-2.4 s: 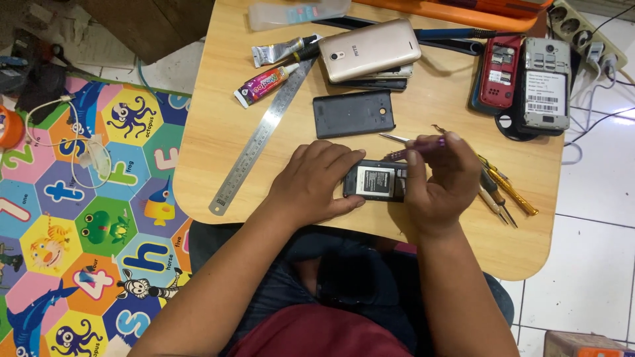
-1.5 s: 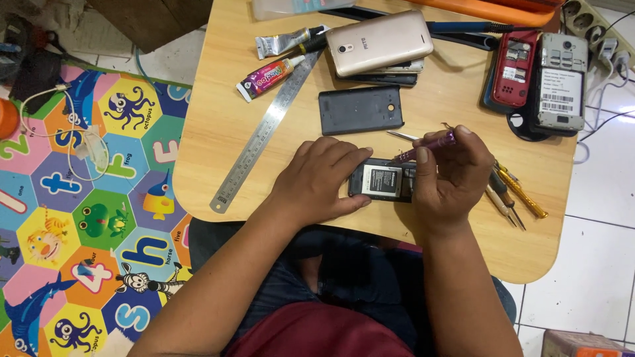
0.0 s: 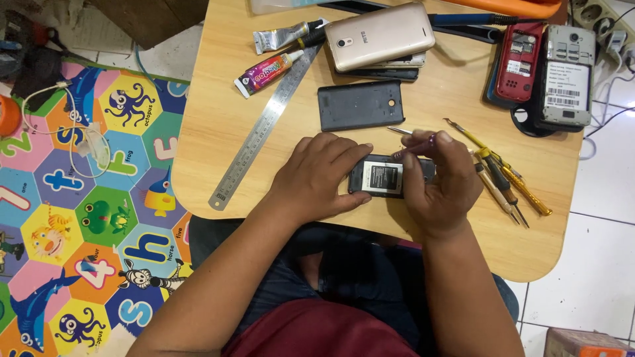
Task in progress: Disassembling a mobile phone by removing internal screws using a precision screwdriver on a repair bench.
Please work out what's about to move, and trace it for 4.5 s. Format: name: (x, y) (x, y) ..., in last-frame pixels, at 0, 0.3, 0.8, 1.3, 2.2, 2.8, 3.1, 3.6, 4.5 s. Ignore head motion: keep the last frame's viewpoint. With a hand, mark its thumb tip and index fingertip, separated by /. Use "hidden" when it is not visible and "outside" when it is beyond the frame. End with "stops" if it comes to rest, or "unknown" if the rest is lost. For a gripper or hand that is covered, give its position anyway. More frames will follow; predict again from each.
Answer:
purple precision screwdriver: (417, 148) (419, 148) (461, 139) (470, 139) (493, 139) (397, 136) (390, 135) (383, 136) (363, 141)
black phone with exposed battery: (391, 178) (391, 177) (392, 178) (393, 177) (393, 177) (384, 176) (380, 174) stops
left hand: (366, 197)/(367, 149) (367, 198)/(368, 149) (364, 199)/(368, 150) (386, 163)/(387, 138) (407, 150)/(410, 145) (347, 195)/(344, 153) stops
right hand: (403, 156)/(440, 136) (406, 159)/(443, 138) (452, 143)/(501, 132) (464, 137)/(515, 126) (490, 136)/(549, 131) (392, 144)/(436, 117) (385, 139)/(422, 114) (380, 141)/(415, 117) (358, 140)/(373, 124)

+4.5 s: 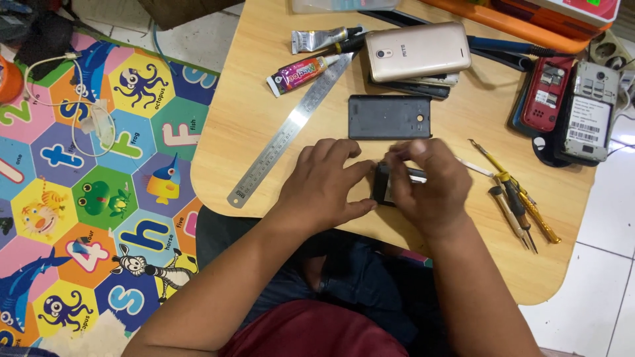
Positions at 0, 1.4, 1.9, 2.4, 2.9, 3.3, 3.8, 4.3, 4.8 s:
purple precision screwdriver: (399, 155) (411, 151) stops
right hand: (392, 153)/(414, 140) (404, 152)/(433, 141) (401, 154)/(432, 140) (409, 153)/(443, 135) (410, 154)/(446, 134) (412, 158)/(447, 128) (413, 158)/(436, 130) (411, 155)/(438, 133) (411, 157)/(442, 132)

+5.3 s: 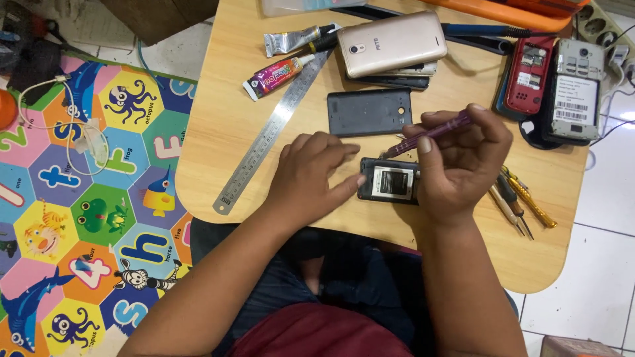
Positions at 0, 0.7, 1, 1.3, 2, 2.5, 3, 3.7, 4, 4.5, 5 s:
purple precision screwdriver: (428, 135) (541, 159) (546, 166) (543, 167) (416, 187) (468, 177) (498, 198) (479, 201) (489, 212) (467, 201) (464, 202)
left hand: (361, 185)/(356, 156) (403, 152)/(401, 154) (404, 153)/(401, 159) (411, 157)/(408, 153) (351, 197)/(365, 172) (340, 178)/(340, 176) (348, 192)/(367, 170) (345, 195)/(363, 169) (353, 211)/(363, 174) (360, 212)/(364, 166) (357, 210)/(363, 164)
right hand: (421, 142)/(469, 113) (546, 151)/(611, 151) (548, 163)/(608, 162) (539, 164)/(599, 160) (409, 190)/(457, 174) (472, 173)/(517, 168) (505, 192)/(553, 193) (492, 197)/(529, 191) (502, 203)/(543, 183) (456, 205)/(473, 186) (451, 204)/(468, 191)

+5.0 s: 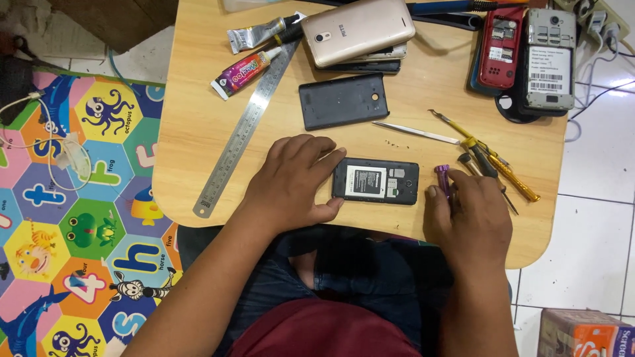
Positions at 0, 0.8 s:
right hand: (434, 187)/(449, 172) (398, 221)/(398, 216)

